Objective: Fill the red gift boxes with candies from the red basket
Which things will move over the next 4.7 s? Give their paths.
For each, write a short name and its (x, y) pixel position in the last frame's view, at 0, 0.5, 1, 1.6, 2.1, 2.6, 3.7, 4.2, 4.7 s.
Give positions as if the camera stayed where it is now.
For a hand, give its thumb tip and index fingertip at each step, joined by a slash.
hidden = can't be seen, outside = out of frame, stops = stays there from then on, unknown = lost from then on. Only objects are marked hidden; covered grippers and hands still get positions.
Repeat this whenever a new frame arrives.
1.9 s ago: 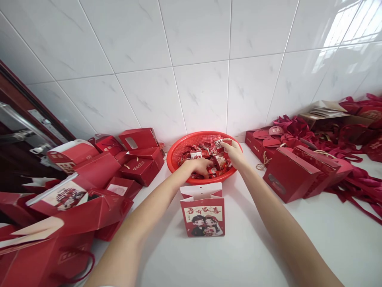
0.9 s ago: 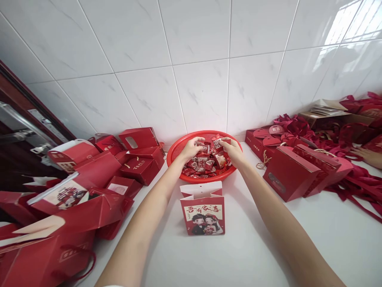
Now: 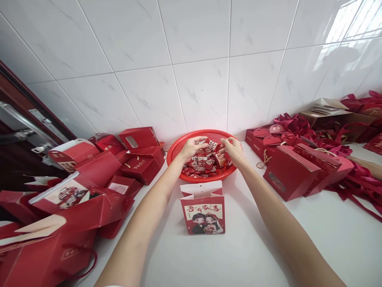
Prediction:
red gift box with wedding couple on a cream panel: (204, 211) (204, 211) (205, 212) (209, 211) (208, 212) (208, 213) (197, 184) (216, 186) outside
handful of red and white wrapped candies: (223, 149) (218, 139) (227, 151) (206, 184) (201, 195) hidden hidden hidden hidden
left hand: (210, 145)/(208, 139) (206, 141)/(204, 134) (191, 193)/(198, 192) (196, 208)/(205, 187) (194, 209)/(206, 184) (195, 206)/(204, 189) (177, 166)/(177, 155) (186, 178)/(190, 168) (183, 172)/(186, 168)
right hand: (217, 139)/(221, 144) (211, 139)/(216, 140) (216, 162)/(219, 150) (207, 183)/(202, 183) (204, 188)/(202, 185) (193, 178)/(195, 181) (206, 162)/(209, 164) (218, 159)/(224, 164) outside

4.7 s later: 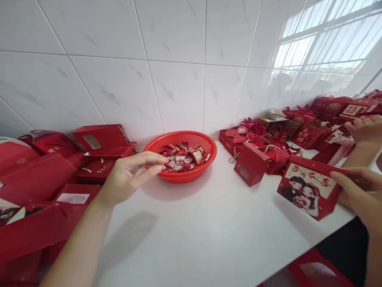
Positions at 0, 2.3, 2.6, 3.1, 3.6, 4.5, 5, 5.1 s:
red gift box with wedding couple on a cream panel: (310, 187) hidden hidden hidden (270, 164) stops
cream-topped red gift box with two cartoon faces: hidden (110, 243) (110, 251) (115, 256) (160, 198) (175, 208) stops
left hand: (165, 167)/(167, 164) (113, 175)/(131, 171) (106, 172)/(122, 170) (103, 171)/(119, 169) (136, 175)/(139, 172) (166, 181)/(153, 191) (161, 162)/(170, 172) (166, 165)/(170, 169)
right hand: (326, 171)/(332, 172) (117, 188)/(123, 189) (75, 241)/(87, 217) (101, 234)/(109, 228) (171, 187)/(177, 191) (197, 168)/(195, 167) (187, 158)/(187, 160) (186, 163)/(187, 163)

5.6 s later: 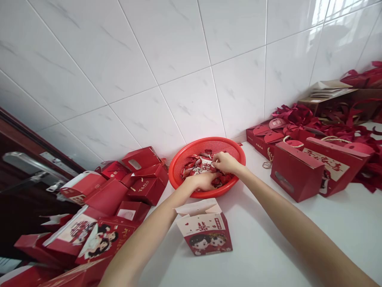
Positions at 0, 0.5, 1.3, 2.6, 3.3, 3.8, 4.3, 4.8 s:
handful of red and orange wrapped candies: hidden hidden hidden (214, 156) (207, 158) (219, 153) (219, 152) (223, 153)
left hand: (216, 190)/(224, 180) (218, 186)/(227, 180) (216, 181)/(223, 172) (205, 155)/(207, 150) (199, 157)/(201, 151) (208, 182)/(210, 178) (209, 189)/(212, 185) (209, 180)/(211, 172)
right hand: (216, 165)/(214, 168) (215, 159)/(214, 161) (216, 155)/(216, 156) (209, 155)/(213, 156) (199, 156)/(204, 156) (209, 141)/(215, 147) (209, 142)/(214, 146) (210, 144)/(220, 147)

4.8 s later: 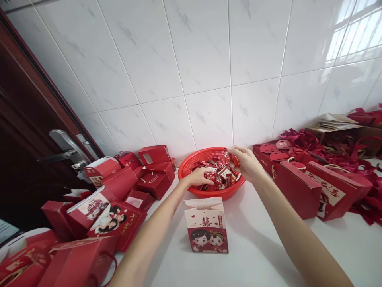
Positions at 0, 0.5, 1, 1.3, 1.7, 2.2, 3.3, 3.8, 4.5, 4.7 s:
handful of red and orange wrapped candies: (233, 159) (235, 160) (230, 163) (229, 163) (224, 165) (217, 169) (218, 183) (212, 191) hidden hidden
left hand: (214, 184)/(217, 177) (212, 172)/(211, 165) (211, 172)/(208, 160) (212, 172)/(208, 166) (205, 162)/(204, 162) (204, 171)/(206, 166) (202, 205)/(205, 203) (201, 217)/(205, 200) (200, 218)/(207, 199) (203, 215)/(208, 201)
right hand: (224, 150)/(231, 154) (225, 150)/(231, 154) (221, 153)/(226, 157) (220, 154)/(225, 158) (215, 157)/(220, 162) (212, 157)/(216, 162) (205, 189)/(205, 192) (203, 195)/(201, 199) (204, 189)/(197, 192) (214, 176)/(211, 175)

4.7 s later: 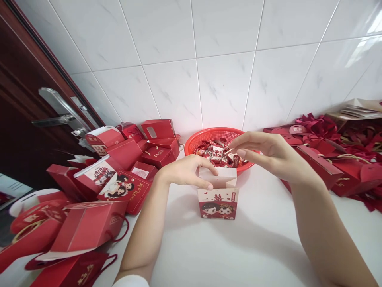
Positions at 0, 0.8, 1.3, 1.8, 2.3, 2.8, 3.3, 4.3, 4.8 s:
cream-topped red gift box with two cartoon faces: (218, 199) (228, 188) (227, 190) (227, 189) (224, 188) (231, 179) (271, 178) (339, 176) (344, 178)
left hand: (215, 190)/(219, 177) (220, 173)/(224, 174) (225, 176)/(223, 172) (225, 178)/(225, 172) (219, 177)/(221, 173) (218, 163)/(215, 167) (224, 165)/(223, 164) (223, 165)/(222, 164) (216, 164)/(218, 163)
right hand: (237, 151)/(231, 150) (236, 173)/(251, 176) (236, 180)/(246, 177) (241, 178)/(247, 178) (239, 173)/(244, 175) (250, 165)/(262, 173) unknown

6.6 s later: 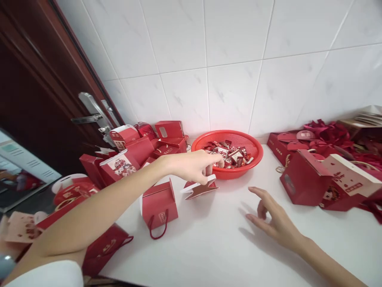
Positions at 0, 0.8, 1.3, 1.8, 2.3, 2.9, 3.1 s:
dark red gift box with gold lettering and wedding couple: (200, 187) (223, 192) (218, 189) stops
red carton with rope handle and rounded flaps: (159, 205) (148, 190) stops
red and white candy packet: hidden hidden hidden hidden hidden (221, 149) (225, 142)
left hand: (204, 180)/(220, 172) (215, 161)/(215, 169) (197, 151)/(197, 152) (217, 173)/(223, 161) (216, 175)/(223, 163) (229, 154)/(224, 152) (228, 146)/(224, 144)
right hand: (250, 212)/(248, 190) (227, 199)/(227, 181) (240, 185)/(238, 178) (231, 152)/(231, 152) (232, 173)/(227, 155) (232, 169)/(229, 163) (229, 161)/(229, 160)

